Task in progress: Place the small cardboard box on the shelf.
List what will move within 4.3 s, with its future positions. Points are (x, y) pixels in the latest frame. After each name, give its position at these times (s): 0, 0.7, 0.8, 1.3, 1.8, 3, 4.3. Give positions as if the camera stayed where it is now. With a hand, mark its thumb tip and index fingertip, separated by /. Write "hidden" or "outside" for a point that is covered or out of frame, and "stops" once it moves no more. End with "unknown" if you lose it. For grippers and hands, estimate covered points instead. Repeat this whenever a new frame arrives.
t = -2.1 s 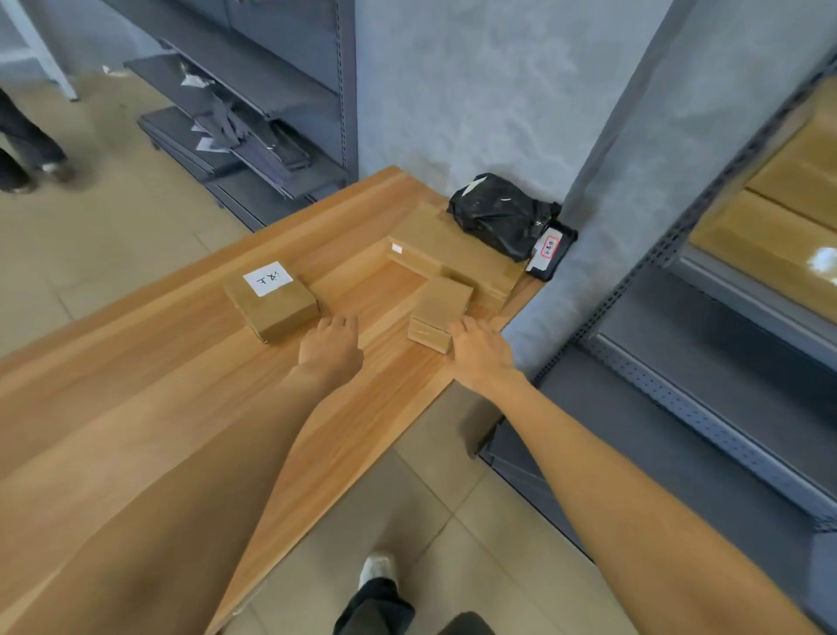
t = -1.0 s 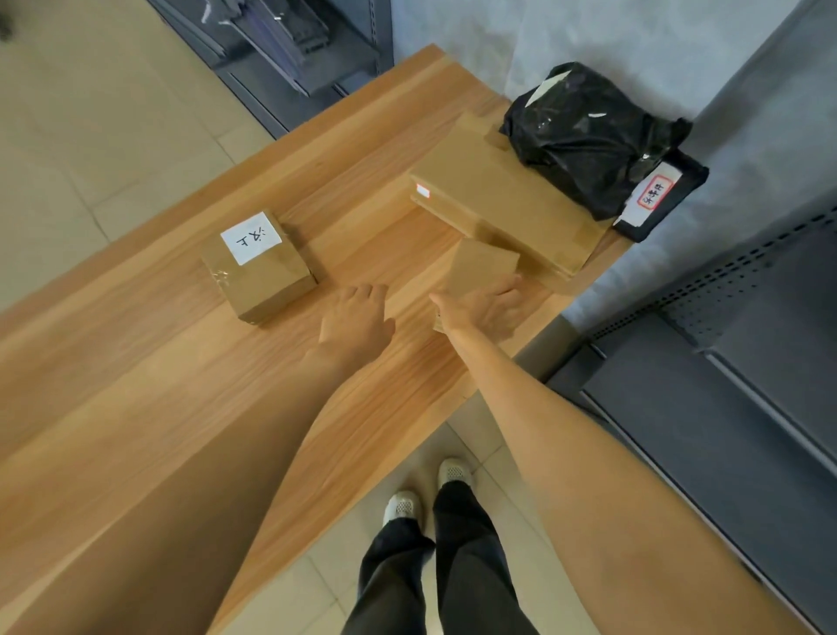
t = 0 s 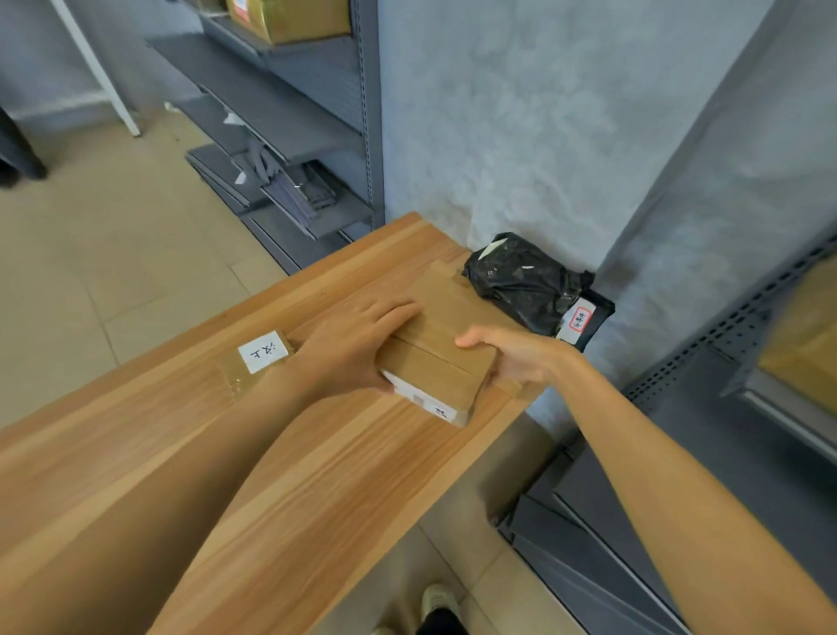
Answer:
small cardboard box with white shipping label: (438, 367) (414, 357) (418, 339) (435, 270) (460, 261) outside hidden
left hand: (397, 390)/(419, 298) (394, 370)/(415, 272) (403, 343)/(404, 238) (410, 253)/(422, 248) (421, 228)/(437, 235) outside outside
right hand: (448, 348)/(440, 348) (405, 377)/(418, 331) (407, 354)/(417, 299) (446, 259)/(435, 264) (471, 235)/(468, 244) outside unknown

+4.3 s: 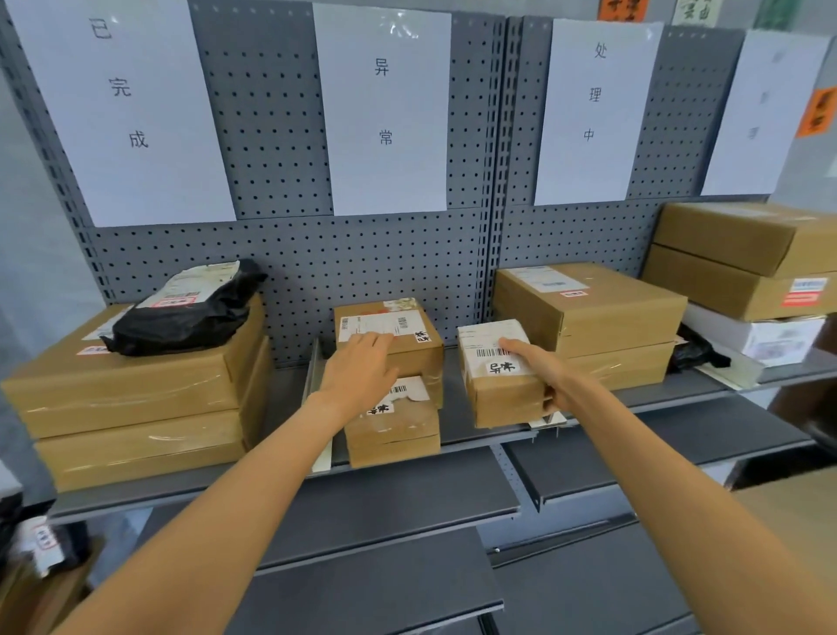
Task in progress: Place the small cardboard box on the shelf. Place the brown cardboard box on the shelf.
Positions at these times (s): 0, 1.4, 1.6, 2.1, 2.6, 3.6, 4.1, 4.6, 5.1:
small cardboard box with white shipping label: (501, 372) (466, 328) (461, 338) (458, 345) (455, 346) (456, 345) (456, 345) (456, 345) hidden
left hand: (397, 361)/(392, 328) (395, 324)/(390, 314) (394, 325)/(391, 315) (393, 326)/(391, 316) (392, 326)/(391, 318) (375, 323)/(364, 312) (260, 363)/(244, 338) outside outside
right hand: (497, 341)/(502, 369) (460, 305)/(471, 323) (453, 316)/(464, 333) (448, 324)/(453, 339) (444, 327)/(453, 342) (442, 315)/(459, 303) (345, 341)/(345, 305) (100, 431)/(104, 385) outside

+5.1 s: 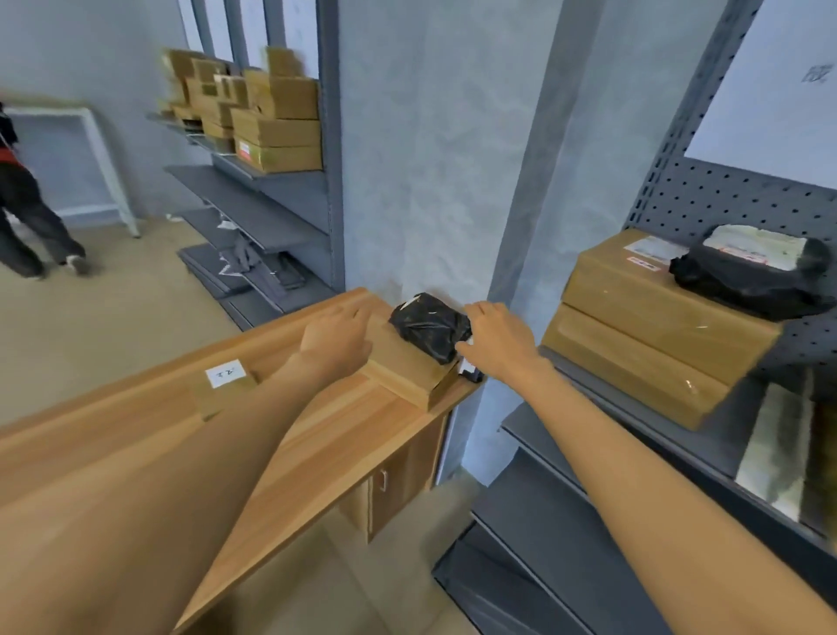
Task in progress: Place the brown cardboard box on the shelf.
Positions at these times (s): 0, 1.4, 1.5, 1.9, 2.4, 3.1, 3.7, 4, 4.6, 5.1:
long flat brown cardboard box: (405, 363) (405, 363) (405, 363) (395, 355) (384, 351) (360, 320) (348, 288) (345, 264) (376, 159) (384, 118)
left hand: (367, 336)/(364, 310) (332, 355)/(330, 337) (335, 355)/(331, 336) (345, 365)/(342, 336) (341, 343)/(335, 335) (327, 292)/(318, 281) (318, 265)/(322, 230) (333, 229)/(343, 192) (334, 163)/(331, 154) (329, 133)/(344, 147)
right hand: (461, 338)/(467, 307) (412, 387)/(431, 367) (414, 389)/(439, 369) (410, 394)/(442, 388) (407, 377)/(426, 383) (415, 304)/(425, 326) (387, 271)/(416, 272) (352, 272)/(373, 229) (394, 158)/(407, 162) (401, 120)/(439, 126)

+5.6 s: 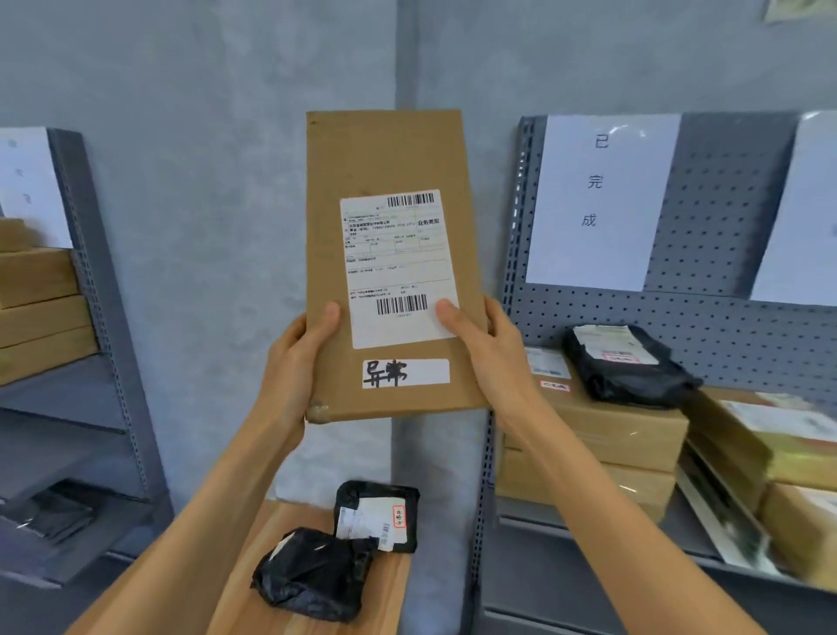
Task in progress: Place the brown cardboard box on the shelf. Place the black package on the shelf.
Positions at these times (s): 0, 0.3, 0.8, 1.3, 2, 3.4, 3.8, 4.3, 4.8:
long flat brown cardboard box: (392, 267) (602, 261) outside outside outside outside stops
left hand: (336, 306)/(345, 308) (546, 299)/(530, 304) outside outside (812, 407)/(793, 425) (796, 397)/(766, 409) (829, 400)/(779, 366) (700, 424)/(679, 401) (470, 504)/(443, 463)
right hand: (439, 305)/(457, 287) (660, 305)/(651, 288) outside outside outside outside outside (817, 429)/(796, 375) (575, 481)/(558, 443)

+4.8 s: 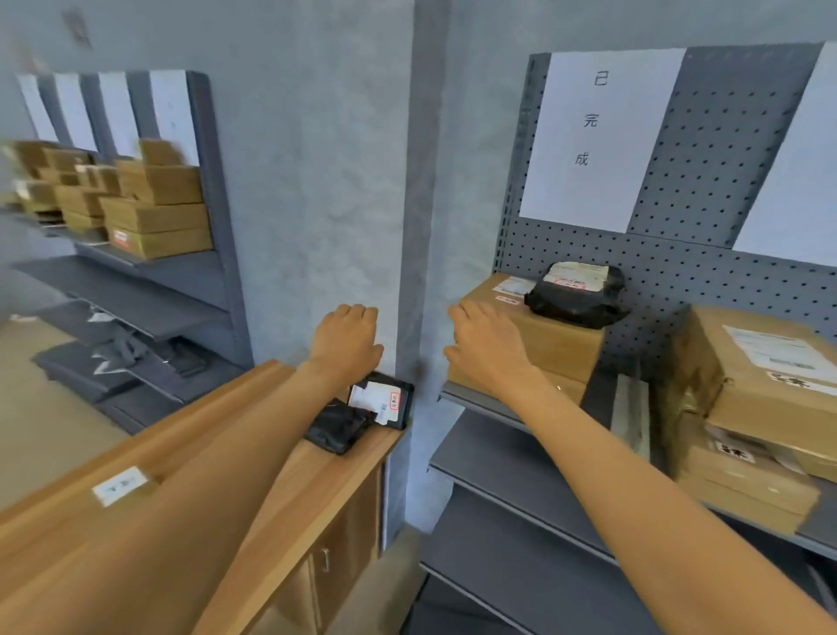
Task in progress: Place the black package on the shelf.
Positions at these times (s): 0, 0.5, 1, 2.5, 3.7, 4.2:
flat black package with white label and red sticker: (381, 399) (381, 399) (381, 399) (376, 399) (364, 314) (365, 273)
crumpled black plastic package: (337, 426) (337, 426) (337, 426) (330, 406) (322, 411) (322, 411)
left hand: (378, 338)/(370, 312) (311, 346)/(306, 328) (312, 359)/(313, 346) (345, 388)/(339, 381) (319, 320)/(315, 309) (313, 278)/(309, 262)
right hand: (453, 337)/(453, 314) (373, 350)/(376, 327) (375, 365)/(384, 347) (379, 396)/(398, 390) (368, 308)/(383, 320) (370, 267)/(376, 281)

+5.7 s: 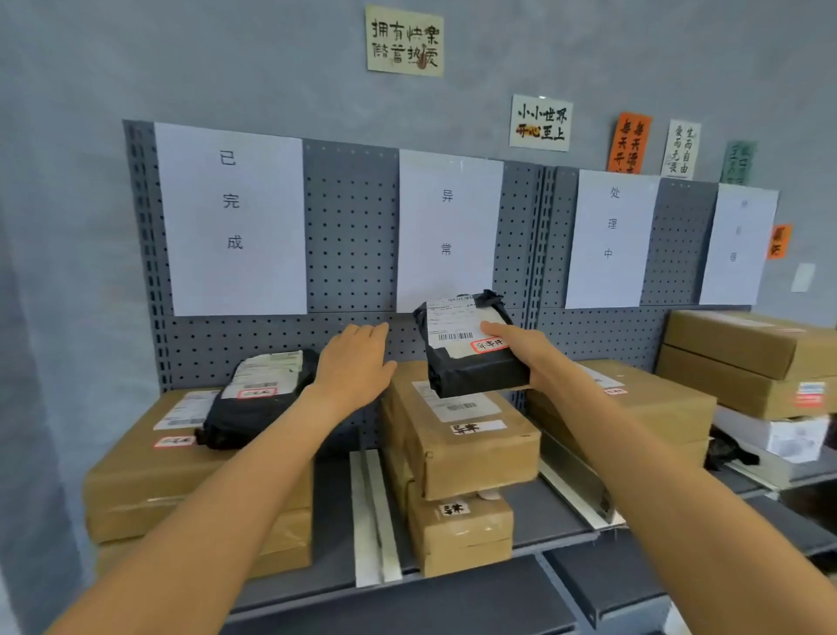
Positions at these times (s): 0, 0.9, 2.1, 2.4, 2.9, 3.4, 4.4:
flat black package with white label and red sticker: (471, 344) (561, 391) (515, 418) (514, 418) (516, 418) (533, 420) (533, 420)
left hand: (396, 353)/(385, 314) (471, 381)/(455, 369) (471, 393)/(458, 389) (471, 394)/(457, 390) (470, 393)/(457, 391) (465, 387)/(456, 385) (80, 465)/(54, 419)
right hand: (477, 329)/(485, 342) (552, 378)/(559, 393) (512, 409)/(519, 423) (510, 407)/(526, 420) (518, 404)/(533, 422) (524, 378)/(533, 377) (218, 420)/(217, 370)

